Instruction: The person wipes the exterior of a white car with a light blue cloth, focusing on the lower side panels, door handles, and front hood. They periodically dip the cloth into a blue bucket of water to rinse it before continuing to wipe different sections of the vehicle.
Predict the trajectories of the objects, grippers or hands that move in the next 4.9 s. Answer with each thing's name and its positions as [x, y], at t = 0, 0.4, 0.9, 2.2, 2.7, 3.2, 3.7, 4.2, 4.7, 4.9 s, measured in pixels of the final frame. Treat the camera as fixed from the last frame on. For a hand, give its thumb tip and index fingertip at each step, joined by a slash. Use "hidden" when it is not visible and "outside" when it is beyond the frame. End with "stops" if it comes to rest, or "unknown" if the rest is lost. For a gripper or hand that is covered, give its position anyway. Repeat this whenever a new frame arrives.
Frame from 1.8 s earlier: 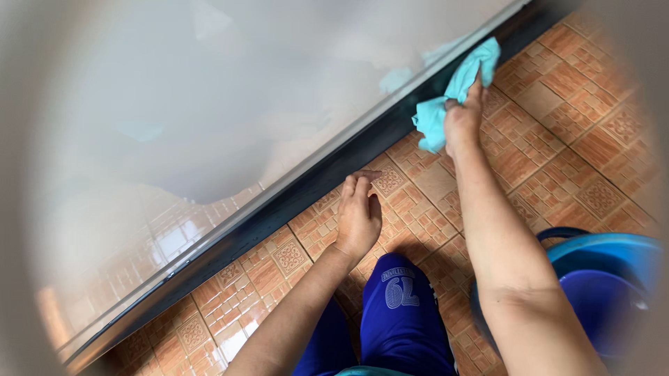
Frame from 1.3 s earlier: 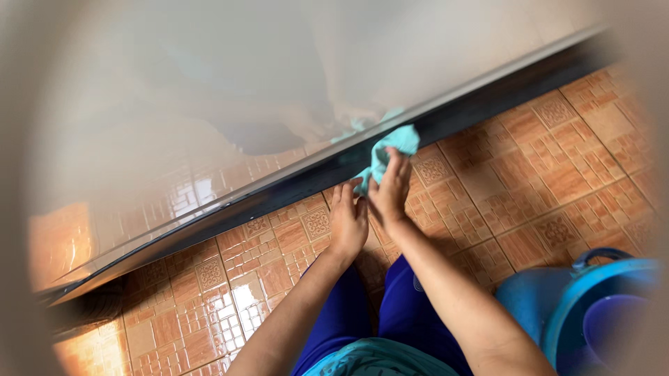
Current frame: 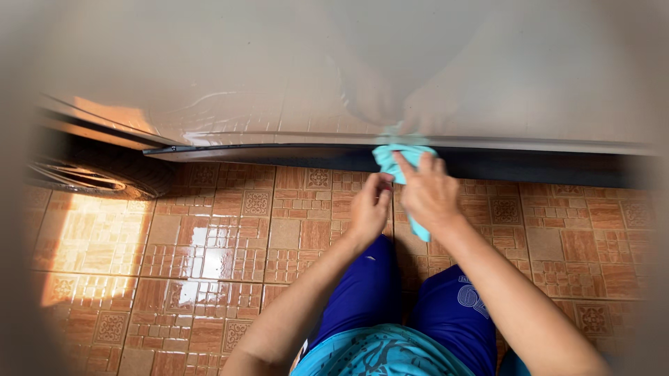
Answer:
light blue cloth: [402, 165] [386, 168] [278, 158] [269, 171] [223, 160] [355, 178] [315, 168] [449, 218] [546, 121] [465, 93]
left hand: [386, 187]/[387, 178] [380, 183]/[378, 175] [276, 178]/[280, 170] [240, 166]/[257, 164] [206, 156]/[211, 163] [356, 168]/[342, 175] [297, 161]/[315, 161] [444, 195]/[464, 220] [385, 165]/[386, 153] [326, 156]/[327, 146]
right hand: [408, 184]/[397, 153] [396, 182]/[389, 155] [291, 179]/[276, 150] [254, 177]/[237, 161] [284, 168]/[268, 154] [339, 154]/[328, 138] [405, 164]/[397, 149] [492, 202]/[506, 174] [532, 122]/[621, 100] [437, 94]/[496, 59]

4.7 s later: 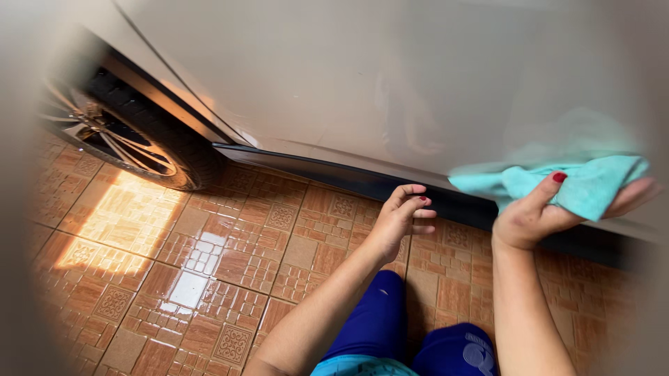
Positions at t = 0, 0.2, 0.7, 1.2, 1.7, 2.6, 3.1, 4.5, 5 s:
light blue cloth: [570, 185] [506, 148] [296, 117] [291, 69] [120, 16] [302, 222] [360, 254] outside hidden
left hand: [421, 198]/[422, 189] [369, 181]/[371, 172] [261, 163]/[273, 155] [256, 144]/[264, 134] [220, 182]/[220, 174] [270, 189]/[292, 184] [366, 207]/[370, 195] [131, 28]/[171, 36] unknown
right hand: [558, 184]/[634, 179] [482, 144]/[536, 125] [236, 121]/[212, 104] [238, 88]/[203, 53] [74, 49]/[31, 32] [287, 196]/[282, 185] [384, 202]/[378, 191] outside unknown

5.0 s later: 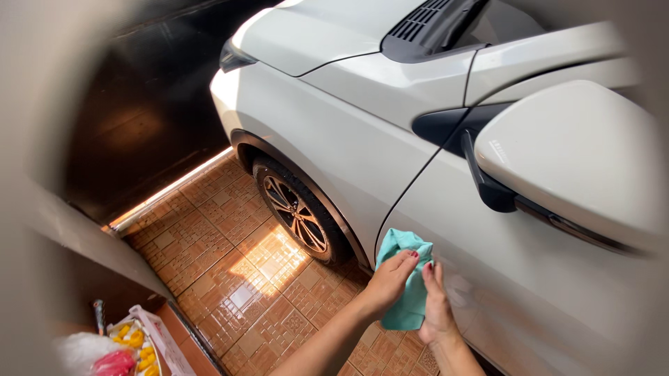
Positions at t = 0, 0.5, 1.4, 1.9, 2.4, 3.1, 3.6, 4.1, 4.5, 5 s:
light blue cloth: [405, 278] [420, 150] [348, 219] [280, 158] [255, 139] [241, 138] [244, 159] [231, 135] [233, 119] [272, 113]
left hand: [410, 251]/[416, 254] [360, 235]/[360, 227] [324, 250]/[325, 250] [301, 198]/[304, 200] [276, 178]/[280, 180] [232, 168]/[237, 170] [219, 173]/[222, 175] [218, 166]/[223, 169] [223, 143]/[230, 145] [230, 135]/[238, 138]
right hand: [429, 268]/[423, 251] [404, 177]/[402, 157] [342, 232]/[343, 226] [288, 170]/[281, 164] [260, 151]/[254, 143] [242, 150]/[240, 143] [240, 167]/[241, 163] [229, 145]/[232, 143] [230, 128]/[231, 126] [269, 125]/[267, 108]

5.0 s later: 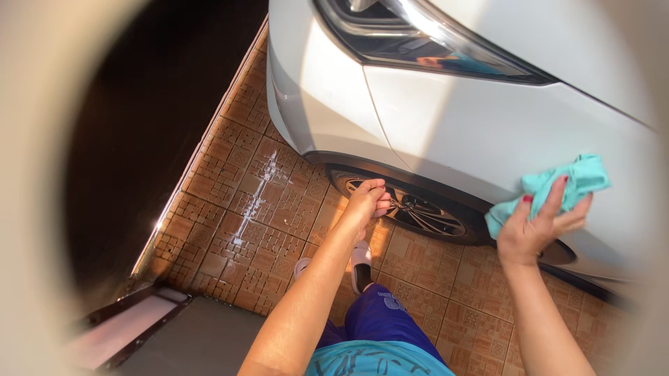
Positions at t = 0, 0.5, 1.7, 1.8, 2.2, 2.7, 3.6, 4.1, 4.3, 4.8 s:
light blue cloth: [549, 190] [480, 111] outside outside outside outside [364, 29] [323, 59] [295, 33] outside
left hand: [380, 189]/[383, 182] [404, 168]/[406, 160] outside outside outside [560, 35]/[584, 4] [328, 103]/[329, 85] [304, 113]/[300, 97] [286, 99]/[283, 86] [255, 65]/[259, 56]
right hand: [525, 202]/[540, 182] [478, 145]/[464, 121] outside outside outside [593, 11]/outside [358, 71]/[345, 39] [315, 94]/[305, 67] [291, 67]/[284, 40] [271, 16]/[271, 1]

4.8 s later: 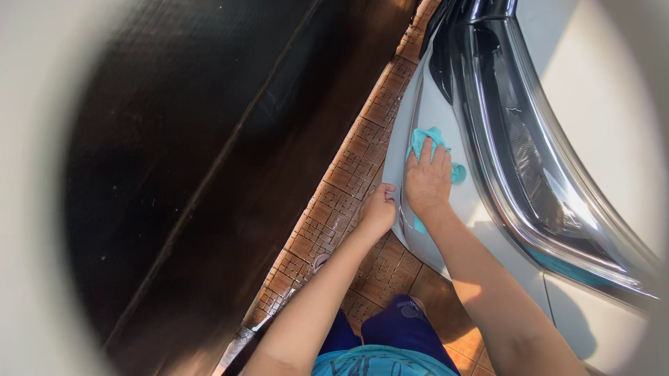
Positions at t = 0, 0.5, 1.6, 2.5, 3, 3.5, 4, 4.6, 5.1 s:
light blue cloth: [431, 149] [433, 102] [405, 204] [413, 91] [391, 180] [418, 89] [459, 28] outside outside
left hand: [388, 200]/[391, 188] [397, 165]/[400, 155] [375, 204]/[377, 203] [412, 105]/[405, 91] [397, 196]/[391, 178] [416, 89]/[411, 78] [457, 38]/[449, 19] outside outside
right hand: [415, 168]/[415, 151] [416, 119]/[417, 106] [383, 214]/[387, 210] [373, 193]/[376, 178] [384, 211]/[383, 199] [397, 158]/[395, 143] [459, 137]/[465, 120] [660, 126]/outside [649, 59]/outside

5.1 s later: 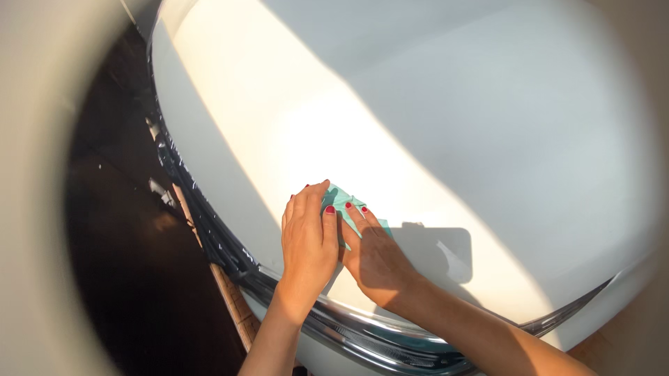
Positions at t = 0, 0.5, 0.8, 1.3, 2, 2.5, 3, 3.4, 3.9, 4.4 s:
light blue cloth: [347, 209] [565, 144] [369, 163] [553, 257] outside outside outside outside outside outside
left hand: [331, 211]/[330, 185] [337, 156]/[339, 136] [329, 117]/[334, 98] [486, 228]/[498, 197] outside outside outside outside outside outside
right hand: [359, 254]/[342, 229] [533, 167]/[531, 139] [379, 156]/[380, 126] [604, 262]/[602, 218] outside outside outside outside outside outside

